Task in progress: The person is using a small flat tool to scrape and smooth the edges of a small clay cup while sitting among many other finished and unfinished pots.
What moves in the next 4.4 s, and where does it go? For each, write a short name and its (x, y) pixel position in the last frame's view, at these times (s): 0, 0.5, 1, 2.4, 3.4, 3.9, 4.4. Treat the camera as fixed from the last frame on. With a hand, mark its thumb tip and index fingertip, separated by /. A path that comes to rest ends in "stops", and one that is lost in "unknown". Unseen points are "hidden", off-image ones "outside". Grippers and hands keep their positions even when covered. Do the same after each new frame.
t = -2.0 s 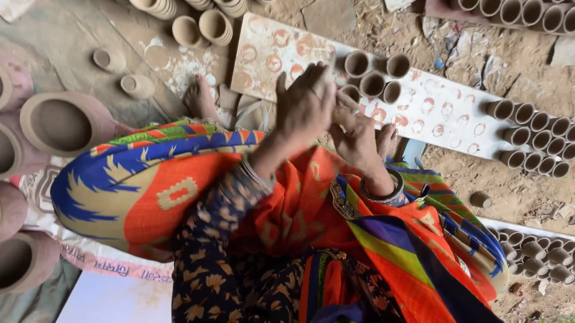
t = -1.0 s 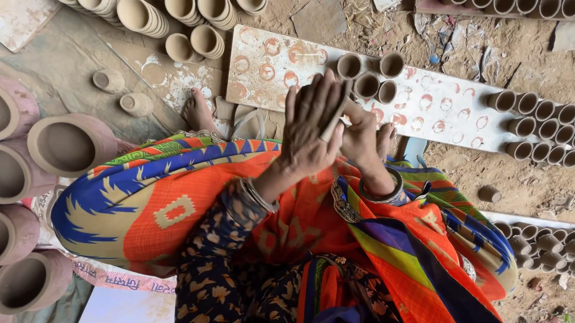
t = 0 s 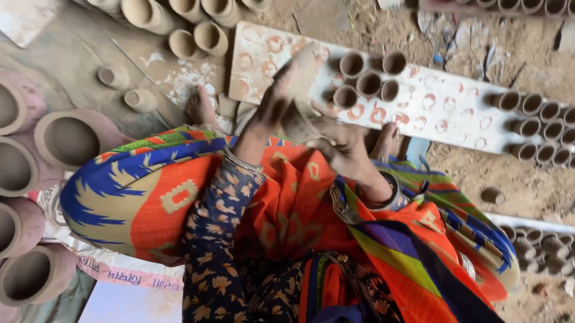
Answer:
small ribbed clay cup: (302, 122) (321, 105) (313, 124) hidden (340, 89) (342, 92) (324, 104)
flat clay-coated scraping tool: (303, 74) (298, 69) (300, 71) (329, 117) (308, 89) (303, 79) (299, 71)
left hand: (289, 63)/(313, 50) (293, 78)/(317, 57) (308, 76)/(313, 45) (339, 112)/(330, 69) (307, 98)/(305, 67) (330, 104)/(327, 78) (292, 94)/(293, 56)
right hand: (304, 143)/(301, 136) (324, 130)/(322, 110) (310, 132)/(307, 117) (323, 124)/(322, 103) (341, 115)/(343, 101) (339, 113)/(339, 105) (327, 122)/(325, 113)

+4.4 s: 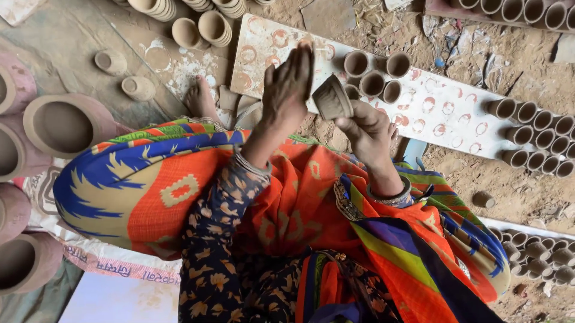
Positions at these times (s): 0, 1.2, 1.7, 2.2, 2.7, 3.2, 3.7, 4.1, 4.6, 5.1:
small ribbed clay cup: (332, 99) (394, 95) (424, 88) hidden hidden hidden hidden (378, 101) hidden hidden
flat clay-coated scraping tool: (308, 65) (281, 68) (413, 112) (430, 90) (450, 64) (474, 89) (454, 126) (414, 66) hidden hidden
left hand: (300, 88)/(302, 49) (283, 86)/(290, 71) (406, 96)/(447, 55) (415, 147)/(430, 136) (467, 69)/(481, 29) (526, 76)/(531, 46) (457, 174)/(514, 164) (428, 53)/(445, 28) (444, 174)/(479, 158) (538, 178)/outside
right hand: (335, 118)/(333, 107) (422, 60)/(372, 83) (438, 49)/(413, 56) (434, 60)/(393, 57) (435, 63)/(406, 57) (416, 53)/(395, 38) (388, 72)/(380, 55) (408, 87)/(396, 66) (394, 95)/(380, 86) (430, 99)/(401, 80)

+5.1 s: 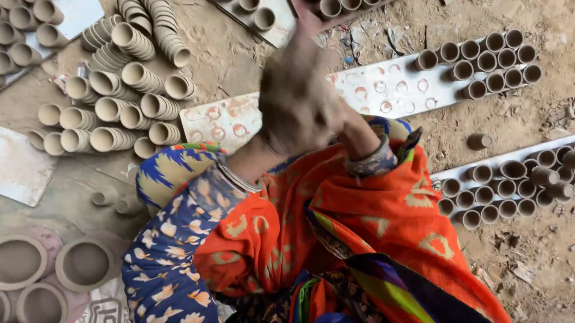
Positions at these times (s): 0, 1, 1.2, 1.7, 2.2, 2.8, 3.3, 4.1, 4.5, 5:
small ribbed clay cup: hidden hidden (283, 118) hidden hidden (279, 110) (279, 115) (312, 90) (286, 97) (278, 115)
flat clay-coated scraping tool: hidden hidden (284, 85) hidden hidden (265, 70) (260, 70) (250, 70) (244, 87) (238, 103)
left hand: (345, 103)/(325, 48) (308, 119)/(316, 88) (279, 60)/(295, 59) (315, 107)/(320, 80) (312, 88)/(304, 66) (269, 60)/(289, 65) (260, 47)/(279, 48) (289, 89)/(287, 74) (289, 110)/(294, 116) (259, 133)/(267, 112)
right hand: (298, 96)/(275, 96) (291, 102)/(290, 108) (286, 109)/(292, 100) (291, 104)/(292, 103) (298, 103)/(295, 78) (274, 113)/(283, 96) (280, 103)/(278, 101) (320, 61)/(293, 72) (293, 75)/(281, 87) (275, 94)/(264, 106)

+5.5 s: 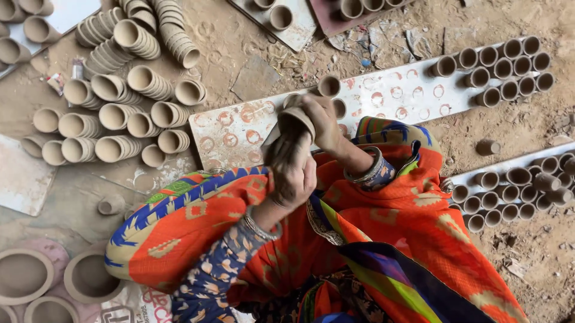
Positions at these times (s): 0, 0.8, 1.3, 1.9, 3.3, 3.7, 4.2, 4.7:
small ribbed clay cup: (296, 124) (296, 134) (292, 122) (289, 132) (280, 116) (279, 115) (273, 134) (280, 128)
flat clay-coated scraping tool: (273, 137) (265, 132) (262, 132) (259, 131) hidden hidden (263, 150) (277, 152)
left hand: (305, 148)/(306, 128) (296, 156)/(301, 139) (294, 136)/(291, 117) (295, 151)/(300, 139) (283, 138)/(288, 132) (284, 140)/(283, 116) (279, 158)/(280, 147) (287, 149)/(281, 127)
right hand: (311, 97)/(287, 109) (299, 103)/(291, 122) (297, 102)/(287, 121) (292, 112)/(284, 106) (282, 100)/(270, 105) (281, 89)/(269, 100) (267, 118)/(266, 120) (280, 109)/(268, 110)

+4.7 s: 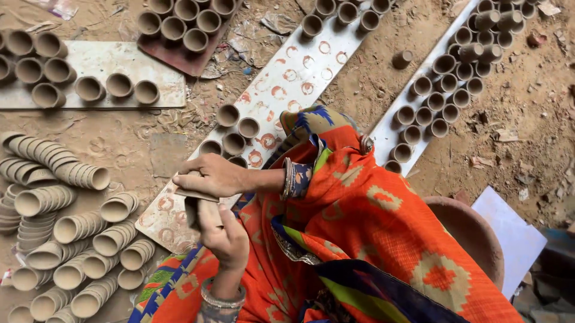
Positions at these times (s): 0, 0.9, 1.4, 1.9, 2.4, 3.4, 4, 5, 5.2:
small ribbed clay cup: (197, 190) (191, 189) (201, 199) (176, 134) (166, 204) (214, 155) (198, 165) (198, 163) (201, 159)
flat clay-coated scraping tool: (205, 214) (200, 222) (202, 220) (110, 249) (124, 235) (146, 213) (145, 211) (168, 200) (170, 198)
left hand: (211, 205)/(193, 192) (188, 211)/(192, 192) (229, 207)/(225, 195) (113, 250)/(93, 226) (164, 207)/(158, 196) (133, 231)/(128, 213) (130, 227)/(125, 206) (154, 206)/(133, 197) (178, 201)/(152, 194)
right hand: (178, 180)/(179, 182) (174, 192)/(179, 187) (181, 191)/(197, 188) (173, 161)/(163, 127) (180, 208)/(155, 205) (194, 131)/(190, 167) (194, 136)/(180, 163) (192, 136)/(181, 169) (193, 128)/(187, 160)

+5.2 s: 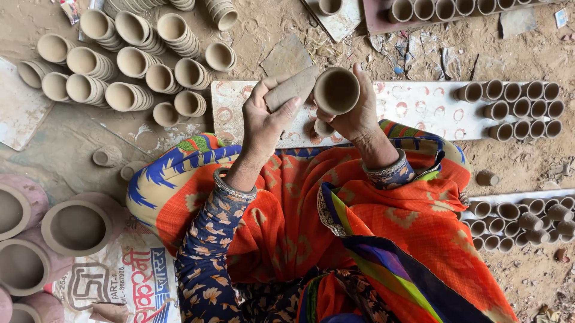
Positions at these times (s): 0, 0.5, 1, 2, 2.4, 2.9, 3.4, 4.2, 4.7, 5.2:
small ribbed clay cup: (337, 91) (340, 96) (336, 99) (332, 107) (332, 110) (342, 93) (349, 108) (350, 119) (350, 114) (355, 118)
flat clay-coated scraping tool: (291, 91) (308, 94) (290, 90) (287, 103) (315, 115) (308, 110) (319, 124) (331, 139) (327, 135) (293, 131)
left hand: (296, 100)/(281, 72) (319, 110)/(319, 99) (309, 106)/(309, 94) (324, 127)/(319, 122) (323, 126)/(326, 111) (308, 121)/(317, 104) (320, 131)/(329, 110) (334, 144)/(342, 134) (330, 144)/(342, 125) (298, 134)/(301, 112)
right hand: (362, 63)/(328, 79) (364, 65)/(329, 88) (359, 71)/(328, 84) (354, 81)/(329, 98) (349, 81)/(330, 95) (364, 67)/(334, 80) (375, 82)/(345, 87) (361, 97)/(345, 102) (371, 90)/(351, 92) (379, 89)/(345, 96)

